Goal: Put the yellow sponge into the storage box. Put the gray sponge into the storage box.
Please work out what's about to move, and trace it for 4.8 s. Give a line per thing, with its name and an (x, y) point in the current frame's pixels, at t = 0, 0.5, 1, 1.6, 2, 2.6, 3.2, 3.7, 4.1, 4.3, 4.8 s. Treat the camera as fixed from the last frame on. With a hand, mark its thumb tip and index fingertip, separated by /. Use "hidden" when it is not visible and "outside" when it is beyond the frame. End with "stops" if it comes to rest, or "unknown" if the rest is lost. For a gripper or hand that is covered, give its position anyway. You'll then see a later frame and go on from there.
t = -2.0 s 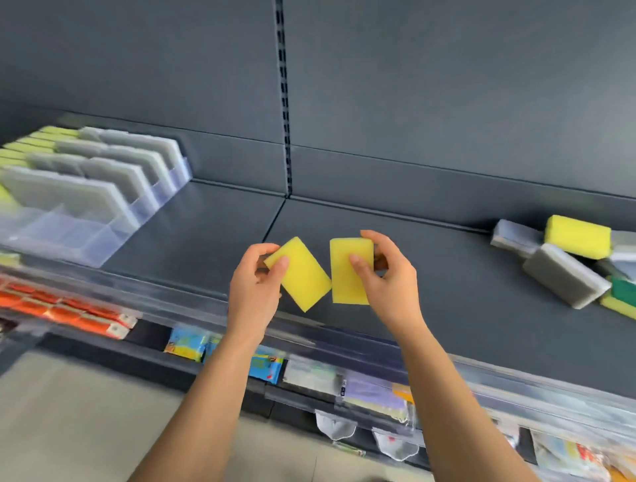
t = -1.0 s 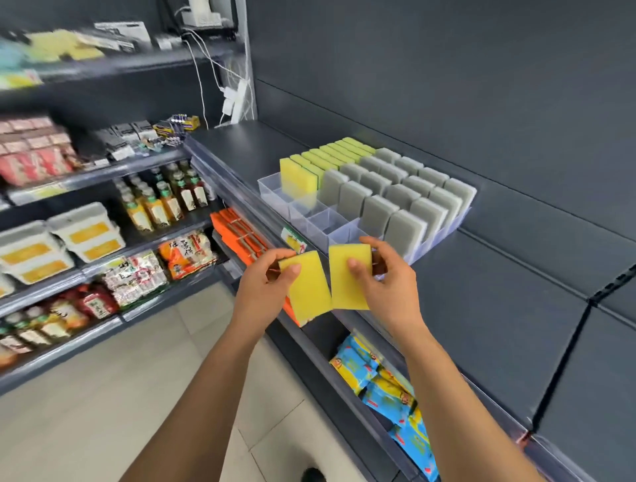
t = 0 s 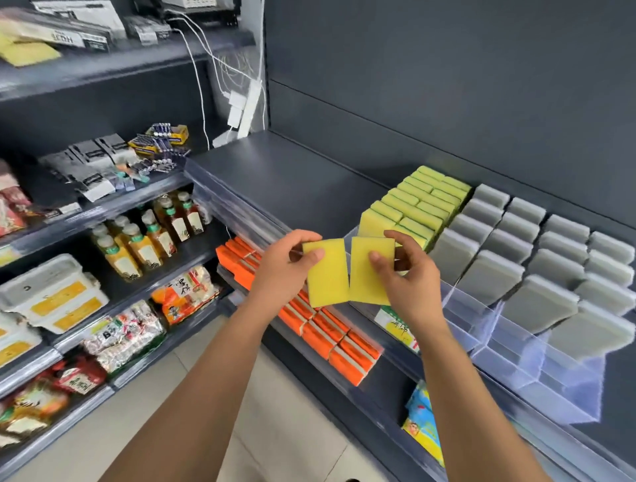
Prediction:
yellow sponge: (327, 272) (344, 230) (363, 222) (363, 233) (364, 241) stops
yellow sponge: (372, 269) (385, 235) (396, 239) (391, 258) stops
left hand: (320, 247)/(324, 237) (343, 214)/(347, 201) (366, 210)/(373, 196) (364, 229)/(375, 215) (361, 237)/(370, 226) (371, 245)/(376, 226) (478, 350)/(514, 337) outside outside outside outside
right hand: (374, 251)/(382, 232) (389, 220)/(401, 205) (399, 237)/(412, 220) (397, 258)/(408, 246) (391, 260)/(409, 245) (394, 264)/(424, 247) (548, 412)/(601, 404) outside outside outside unknown

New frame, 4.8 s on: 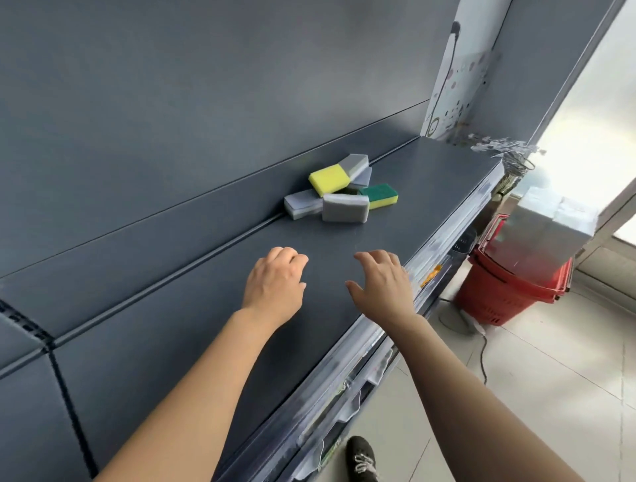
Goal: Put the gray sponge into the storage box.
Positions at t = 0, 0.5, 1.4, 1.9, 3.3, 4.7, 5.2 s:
gray sponge: (303, 204) (303, 204) (278, 245) (251, 322) outside outside outside
gray sponge: (345, 208) (345, 208) (320, 220) (279, 289) hidden hidden hidden
yellow sponge: (329, 179) (329, 179) (284, 207) (263, 278) stops
left hand: (304, 279)/(303, 259) (312, 217)/(304, 192) (290, 234)/(270, 214) (265, 307)/(246, 286) unknown
right hand: (348, 279)/(357, 252) (347, 222)/(349, 194) (321, 225)/(324, 209) (271, 286)/(273, 245) unknown

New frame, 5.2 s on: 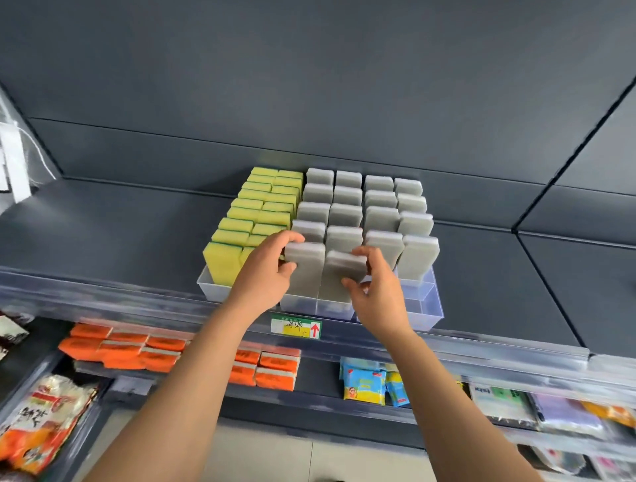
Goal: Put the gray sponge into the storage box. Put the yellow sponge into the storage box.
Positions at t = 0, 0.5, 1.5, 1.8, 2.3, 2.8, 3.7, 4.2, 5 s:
gray sponge: (303, 268) (306, 275) (329, 283) stops
left hand: (292, 263)/(304, 237) (286, 272)/(299, 250) (450, 350)/(476, 332) (569, 399)/(598, 392) outside outside outside outside outside
right hand: (344, 279)/(351, 253) (344, 288)/(348, 261) (507, 377)/(532, 349) outside outside outside outside outside outside

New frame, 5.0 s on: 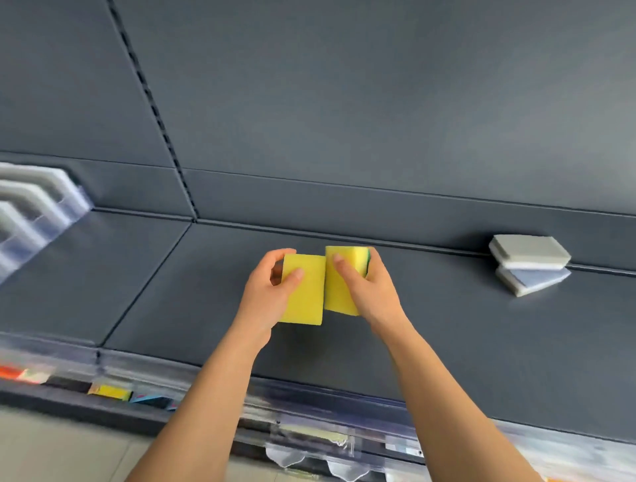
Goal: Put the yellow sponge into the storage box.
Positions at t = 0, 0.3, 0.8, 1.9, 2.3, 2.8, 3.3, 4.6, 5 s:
yellow sponge: (302, 288) (159, 327) outside outside outside outside outside outside outside
yellow sponge with green pad: (346, 279) (206, 305) outside outside outside outside outside stops
left hand: (300, 269)/(298, 253) (158, 306)/(147, 288) outside outside outside outside outside outside outside
right hand: (335, 253)/(345, 263) (201, 284)/(214, 274) outside outside outside outside outside outside outside

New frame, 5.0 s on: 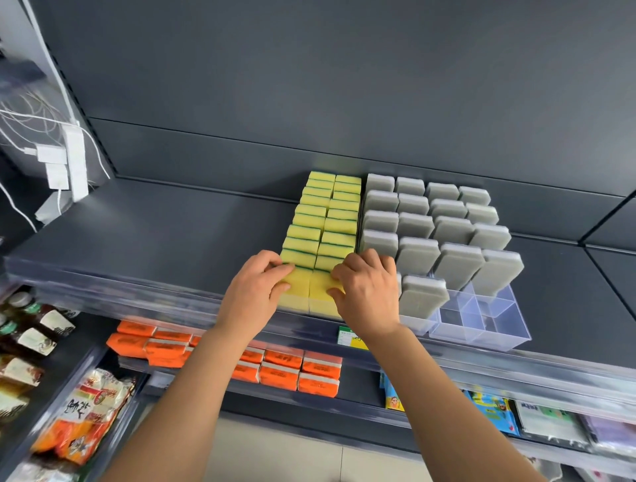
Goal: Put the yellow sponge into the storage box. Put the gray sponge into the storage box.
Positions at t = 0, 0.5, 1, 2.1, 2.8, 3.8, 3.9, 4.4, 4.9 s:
yellow sponge: (294, 288) (284, 286) (273, 283) stops
yellow sponge with green pad: (325, 293) (339, 296) stops
left hand: (285, 285)/(289, 266) (342, 278)/(345, 259) (518, 353)/(526, 321) outside outside outside outside outside outside
right hand: (334, 296)/(341, 285) (392, 284)/(405, 259) (590, 378)/(605, 343) outside outside outside outside outside outside

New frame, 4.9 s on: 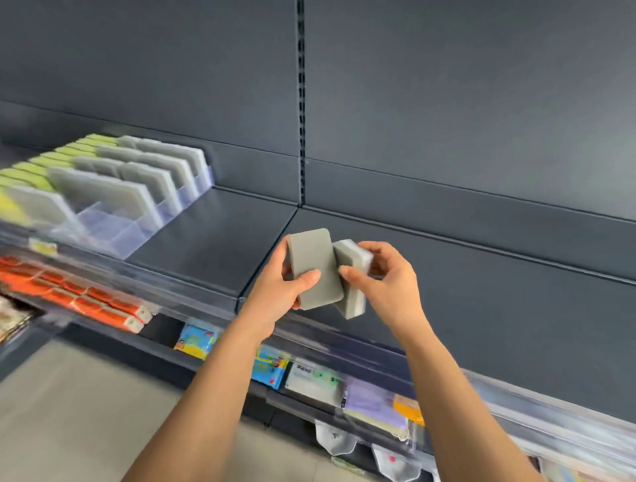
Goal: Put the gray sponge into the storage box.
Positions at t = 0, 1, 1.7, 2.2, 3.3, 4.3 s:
gray sponge: (315, 268) (59, 218) (49, 193) (53, 197) (86, 212) (83, 214)
gray sponge: (352, 278) (104, 212) (92, 198) (105, 221) (105, 220) (99, 218)
left hand: (317, 271)/(307, 238) (58, 218)/(34, 190) (52, 193)/(44, 161) (57, 197)/(52, 168) (86, 211)/(91, 189) (80, 211)/(88, 186)
right hand: (341, 270)/(355, 250) (102, 203)/(108, 183) (101, 199)/(94, 180) (109, 217)/(111, 202) stops

